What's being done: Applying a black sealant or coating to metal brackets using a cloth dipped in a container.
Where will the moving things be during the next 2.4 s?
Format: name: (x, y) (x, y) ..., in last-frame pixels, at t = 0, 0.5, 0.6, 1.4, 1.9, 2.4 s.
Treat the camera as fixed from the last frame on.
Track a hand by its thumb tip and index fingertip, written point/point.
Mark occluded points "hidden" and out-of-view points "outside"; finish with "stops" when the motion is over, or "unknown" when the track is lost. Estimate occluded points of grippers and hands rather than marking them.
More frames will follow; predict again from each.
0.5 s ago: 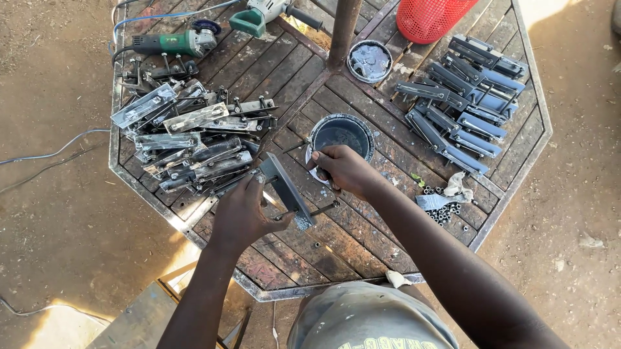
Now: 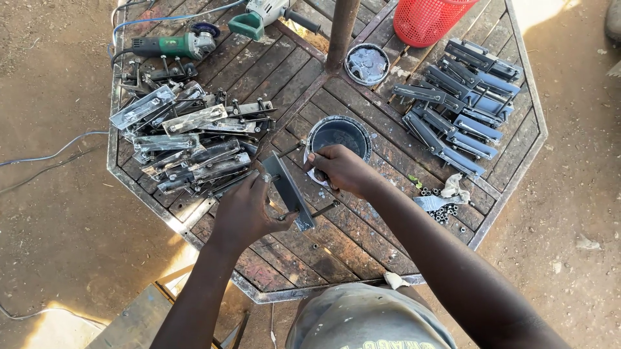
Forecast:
dark grey metal bracket with bolts: (290, 190) (296, 188) (298, 185) (323, 202) (371, 213) (436, 168)
left hand: (293, 211)/(267, 191) (299, 211)/(278, 182) (301, 209)/(280, 179) (326, 224)/(302, 199) (383, 246)/(348, 219) (426, 207)/(389, 170)
right hand: (313, 155)/(309, 170) (315, 155)/(310, 168) (314, 156)/(309, 167) (336, 189)/(327, 188) (381, 213)/(366, 211) (439, 171)/(434, 171)

